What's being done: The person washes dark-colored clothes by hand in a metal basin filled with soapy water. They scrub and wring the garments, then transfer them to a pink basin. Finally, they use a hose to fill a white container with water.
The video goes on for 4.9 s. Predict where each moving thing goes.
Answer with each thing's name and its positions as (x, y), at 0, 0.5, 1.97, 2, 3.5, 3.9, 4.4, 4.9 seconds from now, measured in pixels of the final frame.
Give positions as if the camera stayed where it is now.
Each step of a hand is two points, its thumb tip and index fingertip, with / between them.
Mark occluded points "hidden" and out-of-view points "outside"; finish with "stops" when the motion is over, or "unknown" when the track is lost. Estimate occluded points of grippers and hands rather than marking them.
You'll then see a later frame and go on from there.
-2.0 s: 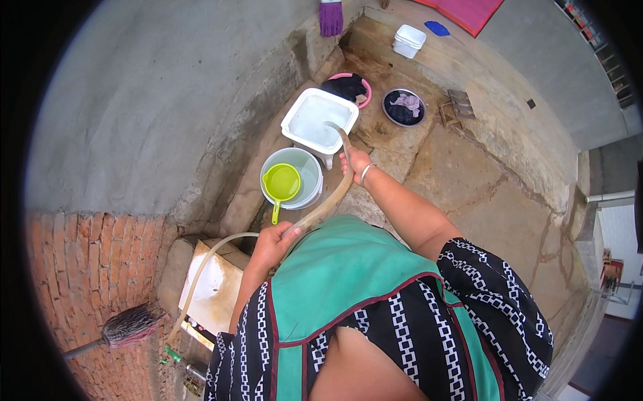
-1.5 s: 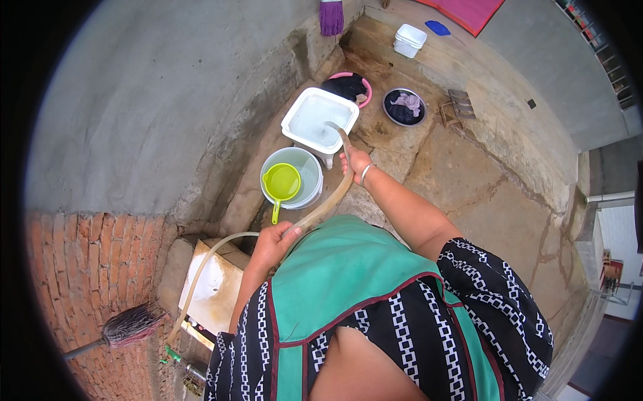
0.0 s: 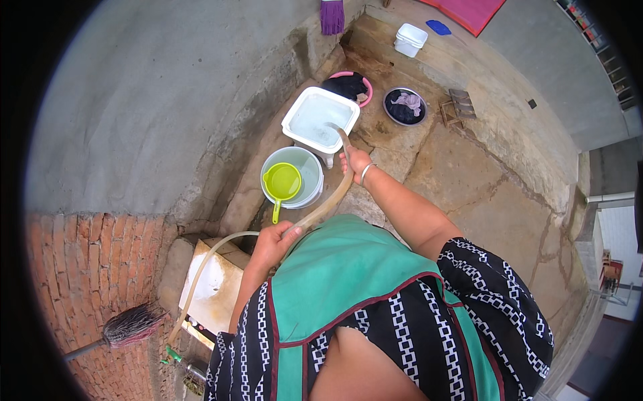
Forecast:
translucent beige water hose: (327, 206) (328, 206) (349, 178) (350, 177) (404, 180) (421, 184) stops
left hand: (300, 230)/(298, 234) (300, 231)/(298, 235) (319, 207)/(314, 210) (321, 207)/(316, 210) (384, 204)/(375, 205) (402, 201)/(393, 202) stops

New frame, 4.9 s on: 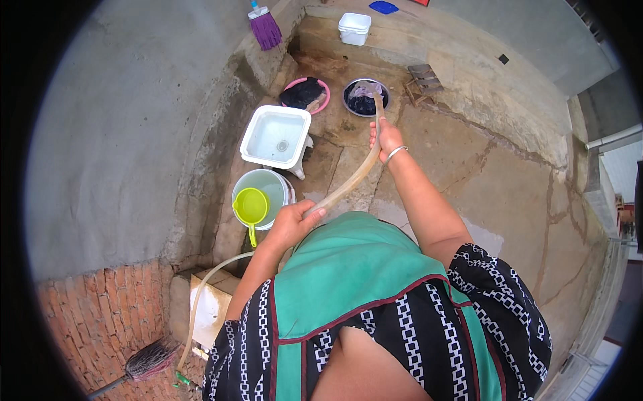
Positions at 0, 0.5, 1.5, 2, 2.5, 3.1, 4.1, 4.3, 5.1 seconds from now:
translucent beige water hose: (353, 182) (353, 181) (354, 182) (365, 185) (375, 190) stops
left hand: (323, 213)/(318, 214) (323, 212)/(318, 213) (325, 214)/(319, 214) (334, 212)/(327, 211) (342, 215)/(335, 216) stops
right hand: (382, 117)/(372, 125) (383, 117)/(372, 124) (383, 118)/(371, 126) (400, 123)/(388, 129) unknown

